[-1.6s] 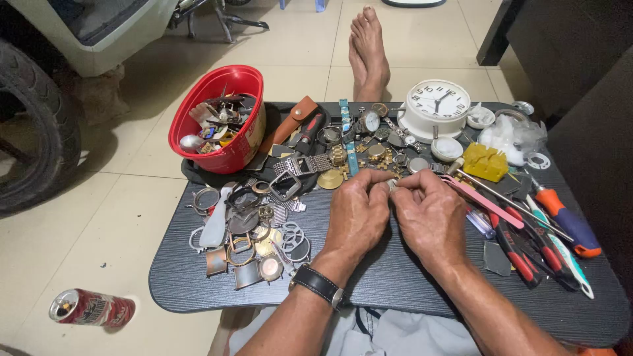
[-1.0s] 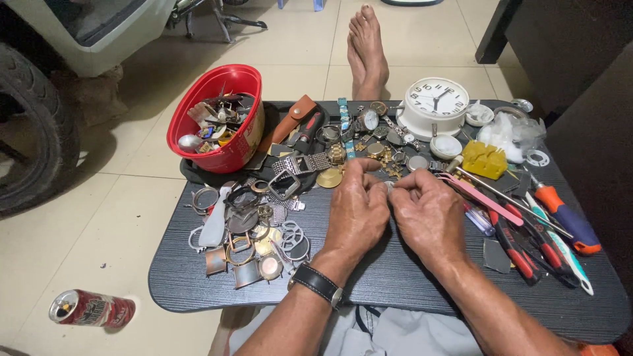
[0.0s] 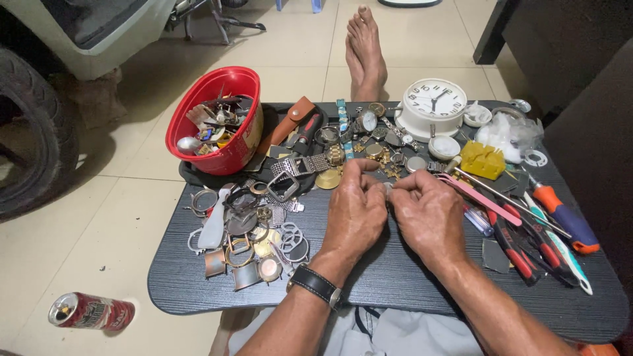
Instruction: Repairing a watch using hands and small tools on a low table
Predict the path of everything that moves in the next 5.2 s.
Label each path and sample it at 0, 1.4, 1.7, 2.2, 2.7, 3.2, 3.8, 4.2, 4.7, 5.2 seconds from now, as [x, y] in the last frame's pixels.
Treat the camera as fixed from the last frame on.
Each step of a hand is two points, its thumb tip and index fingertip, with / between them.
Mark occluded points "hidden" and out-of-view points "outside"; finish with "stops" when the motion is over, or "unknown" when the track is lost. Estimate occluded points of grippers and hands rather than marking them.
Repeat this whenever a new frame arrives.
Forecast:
left hand: [374, 189]/[375, 166] [377, 184]/[382, 176] [373, 183]/[379, 177] [372, 183]/[379, 179] [372, 185]/[383, 179] [372, 183]/[382, 181] [374, 185]/[384, 184] [375, 185]/[384, 182] [375, 186]/[387, 184] [377, 184]/[386, 178]

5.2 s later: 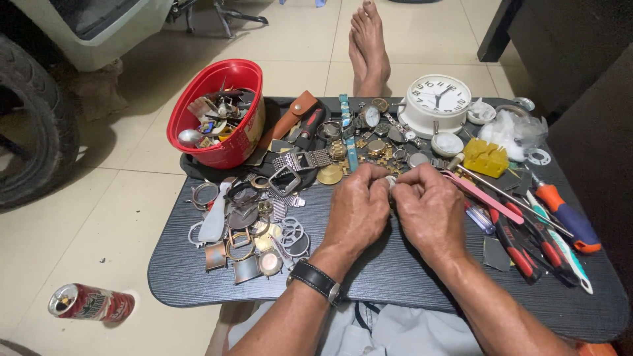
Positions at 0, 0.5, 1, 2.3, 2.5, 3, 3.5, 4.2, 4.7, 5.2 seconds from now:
left hand: [381, 182]/[390, 176] [380, 186]/[388, 170] [380, 185]/[389, 179] [374, 182]/[378, 167] [373, 184]/[386, 173] [372, 186]/[385, 175] [371, 186]/[384, 173] [381, 186]/[393, 170] [380, 185]/[387, 175] [373, 172]/[376, 171]

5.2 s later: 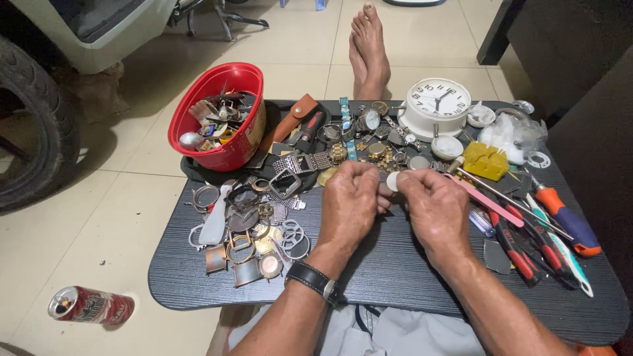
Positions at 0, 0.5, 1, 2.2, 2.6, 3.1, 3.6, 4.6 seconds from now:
right hand: [401, 180]/[396, 181] [402, 181]/[400, 171] [402, 196]/[394, 185] [404, 199]/[394, 191] [397, 196]/[391, 190] [397, 185]/[396, 182] [403, 192]/[400, 185] [402, 199]/[394, 191]

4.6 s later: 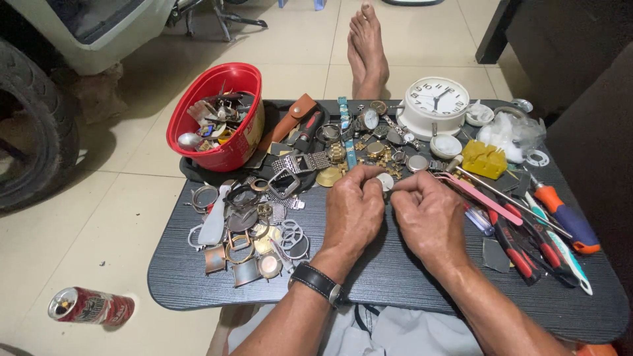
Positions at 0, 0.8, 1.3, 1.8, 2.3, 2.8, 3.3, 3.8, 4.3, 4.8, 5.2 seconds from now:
right hand: [402, 199]/[394, 191] [402, 199]/[394, 191] [402, 184]/[401, 182] [400, 194]/[399, 187] [396, 197]/[394, 188] [397, 187]/[395, 183] [403, 195]/[399, 188] stops

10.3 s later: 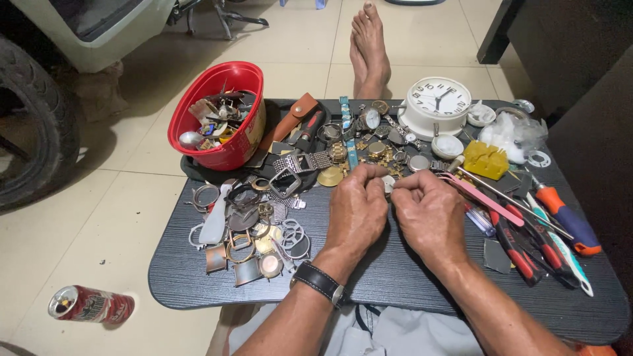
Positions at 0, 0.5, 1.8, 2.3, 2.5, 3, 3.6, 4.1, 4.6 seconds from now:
left hand: [374, 183]/[387, 175] [391, 187]/[385, 173] [375, 185]/[376, 158] [372, 184]/[372, 160] [370, 184]/[372, 160] [374, 184]/[374, 164] [377, 181]/[385, 168] [374, 183]/[389, 171] [376, 184]/[395, 174]
right hand: [401, 197]/[396, 188] [400, 182]/[398, 180] [400, 197]/[397, 189] [399, 198]/[396, 190] [400, 196]/[397, 189] [401, 195]/[399, 187] [401, 188]/[403, 181] [397, 198]/[395, 191] [398, 198]/[395, 191]

